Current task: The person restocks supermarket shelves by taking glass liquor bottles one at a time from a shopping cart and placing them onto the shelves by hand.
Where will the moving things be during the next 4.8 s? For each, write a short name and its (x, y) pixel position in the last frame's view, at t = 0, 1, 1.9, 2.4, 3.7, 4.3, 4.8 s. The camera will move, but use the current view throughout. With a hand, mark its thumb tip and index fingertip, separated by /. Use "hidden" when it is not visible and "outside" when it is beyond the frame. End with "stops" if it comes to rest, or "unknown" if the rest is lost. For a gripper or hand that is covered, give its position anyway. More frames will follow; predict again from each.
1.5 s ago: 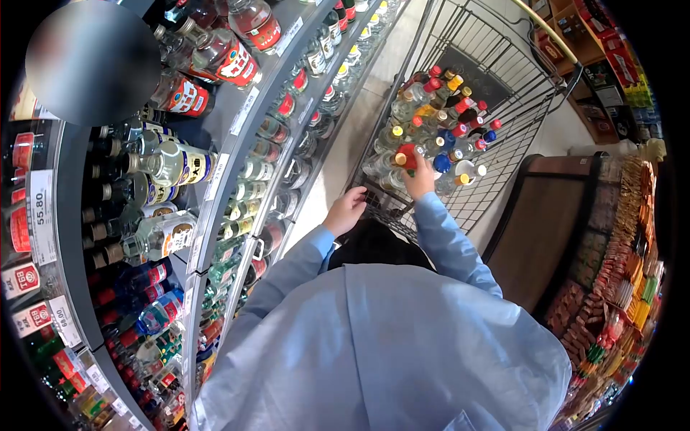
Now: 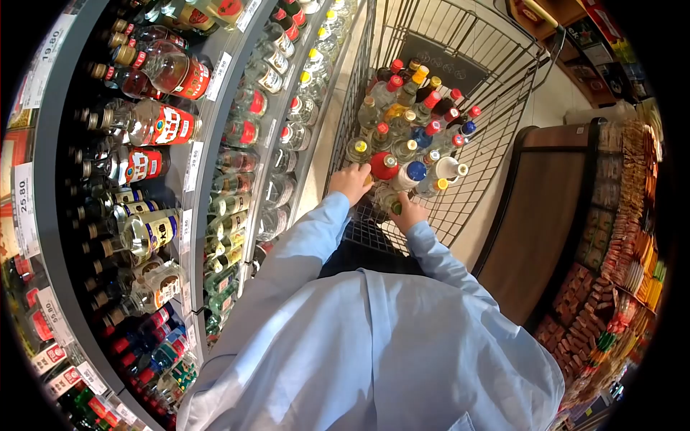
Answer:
green-capped bottle with green and yellow label: (388, 201) (393, 205) (289, 221) (184, 334) (106, 427) (100, 413) (97, 408)
left hand: (373, 183)/(363, 171) (371, 219)/(357, 201) (293, 311)/(258, 269) (223, 403)/(188, 382) outside stops
right hand: (389, 210)/(399, 199) (388, 198)/(398, 193) (237, 208)/(234, 196) (130, 392)/(134, 390) unknown

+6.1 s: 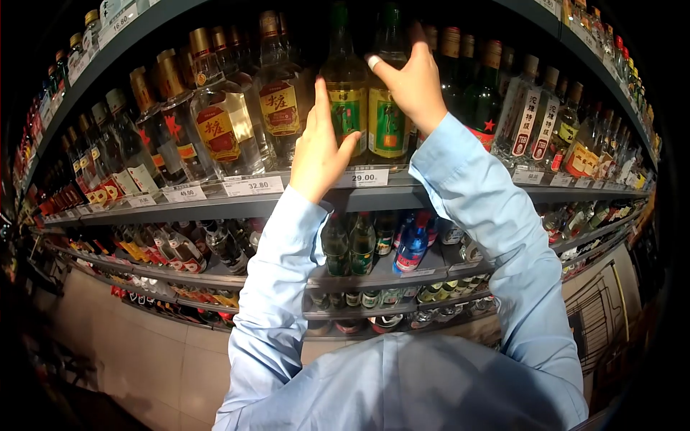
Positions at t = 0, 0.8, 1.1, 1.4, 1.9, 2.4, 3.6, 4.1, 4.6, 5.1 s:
gold-capped clear flat bottle with red and yellow label: hidden hidden hidden hidden (539, 337) (529, 343) (560, 346) (567, 312) (532, 308) (463, 310)
left hand: (355, 135)/(316, 81) (359, 136)/(319, 81) (385, 148)/(361, 98) (442, 299)/(448, 288) (498, 344)/(499, 341) (518, 359)/(519, 352) (535, 347)/(531, 333) (540, 321)/(537, 310) (476, 315)/(489, 316) (424, 337)/(427, 312)
right hand: (370, 59)/(414, 29) (382, 37)/(406, 6) (467, 138)/(467, 109) (492, 298)/(489, 294) (522, 347)/(521, 343) (524, 345)/(529, 344) (573, 340)/(571, 342) (586, 294)/(583, 296) (563, 289)/(557, 284) (498, 242)/(493, 250)

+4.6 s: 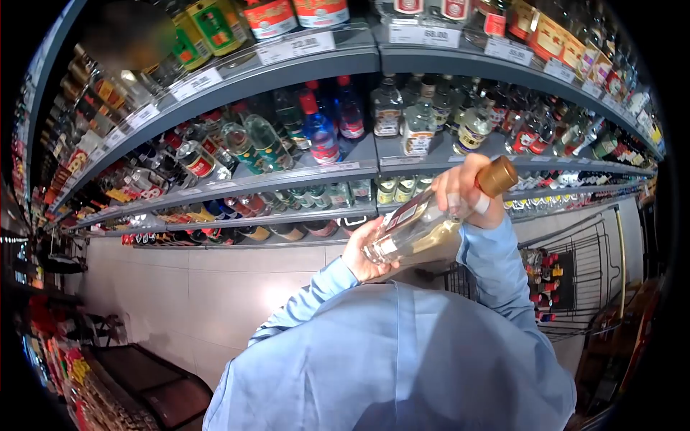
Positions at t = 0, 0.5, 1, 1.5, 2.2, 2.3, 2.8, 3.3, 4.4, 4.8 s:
gold-capped clear flat bottle with red and yellow label: (426, 221) (315, 205) (293, 205) (292, 189) (328, 193) (326, 195) (203, 98) (106, 64) (127, 65) (127, 66)
left hand: (378, 218)/(403, 224) (271, 233)/(301, 206) (255, 215)/(288, 202) (251, 207)/(284, 195) (271, 203)/(308, 193) (270, 205)/(307, 196) (190, 151)/(166, 115) (125, 100)/(104, 97) (142, 110)/(129, 99) (144, 110)/(131, 98)
right hand: (471, 200)/(470, 191) (372, 119)/(371, 132) (334, 131)/(336, 131) (329, 119)/(332, 122) (379, 126)/(377, 126) (378, 125)/(377, 127) outside (61, 39)/(64, 41) (87, 44)/(97, 39) (88, 42)/(95, 19)

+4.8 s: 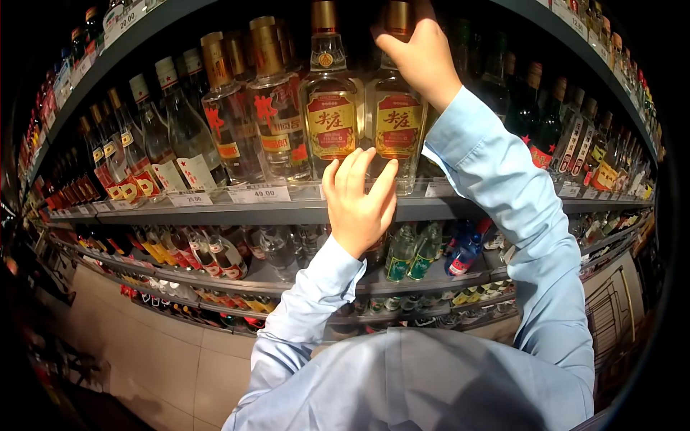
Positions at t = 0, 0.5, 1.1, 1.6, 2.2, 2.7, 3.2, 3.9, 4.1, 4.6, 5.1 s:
orange-capped clear bottle with red and white label: hidden hidden hidden hidden hidden hidden (544, 383) (544, 383) (544, 383) (544, 382) (529, 390)
left hand: (388, 187)/(393, 163) (375, 186)/(372, 151) (369, 189)/(367, 157) (368, 198)/(366, 163) (371, 222)/(369, 192) (439, 309)/(444, 291) (509, 359)/(515, 348) (547, 356)/(548, 353) (555, 351)/(558, 350) (561, 358)/(563, 349) (557, 385)/(557, 381)
right hand: (378, 26)/(399, 6) (406, 138)/(435, 81) (394, 153)/(438, 95) (397, 163)/(433, 112) (402, 204)/(408, 174) (468, 300)/(468, 291) (522, 363)/(521, 351) (557, 361)/(556, 350) (564, 356)/(564, 344) (561, 374)/(566, 372) (549, 379)/(552, 375)

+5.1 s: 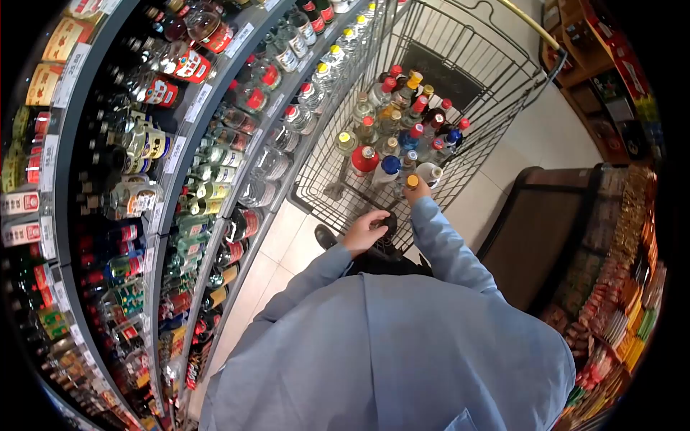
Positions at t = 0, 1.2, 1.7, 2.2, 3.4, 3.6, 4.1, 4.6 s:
orange-capped clear bottle with red and white label: (410, 189) (393, 194) (317, 230) (187, 267) (183, 304) (192, 297) (203, 295) (209, 302)
left hand: (386, 230)/(388, 216) (373, 267)/(351, 224) (265, 346)/(253, 285) (155, 352)/(164, 323) (175, 384)/(166, 366) (179, 379)/(170, 361) (187, 389)/(181, 367) (186, 383)/(191, 355)
right hand: (401, 187)/(408, 175) (373, 229)/(375, 216) (206, 299)/(223, 291) (80, 341)/(85, 337) (115, 321)/(127, 328) (119, 311)/(133, 319) (130, 308)/(146, 315) (132, 334)/(150, 341)

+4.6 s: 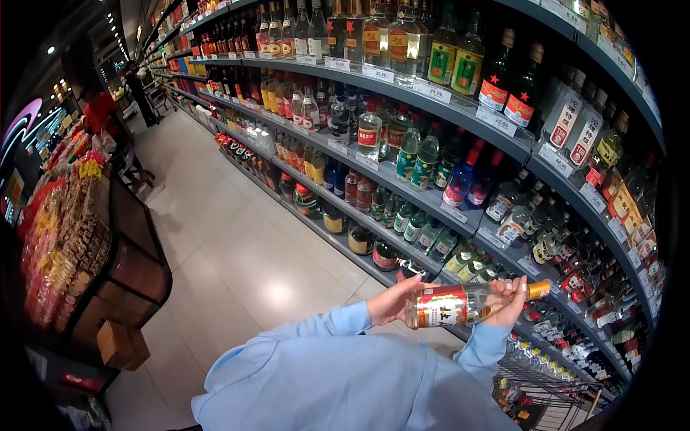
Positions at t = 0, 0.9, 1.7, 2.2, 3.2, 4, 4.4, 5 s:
orange-capped clear bottle with red and white label: (458, 304) (423, 296) (345, 236) (378, 258) (479, 345) (503, 330) (511, 337) (527, 365)
left hand: (416, 272)/(437, 285) (383, 265)/(411, 293) (317, 209)/(344, 221) (352, 229)/(378, 246) (474, 320)/(483, 329) (503, 299)/(505, 318) (513, 308)/(513, 328) (534, 340)/(529, 359)
right hand: (528, 277)/(516, 290) (488, 260)/(479, 273) (415, 229)/(400, 236) (447, 257)/(436, 265) (528, 349)/(519, 353) (546, 346)/(541, 344) (545, 365)/(538, 364) (546, 397)/(539, 396)

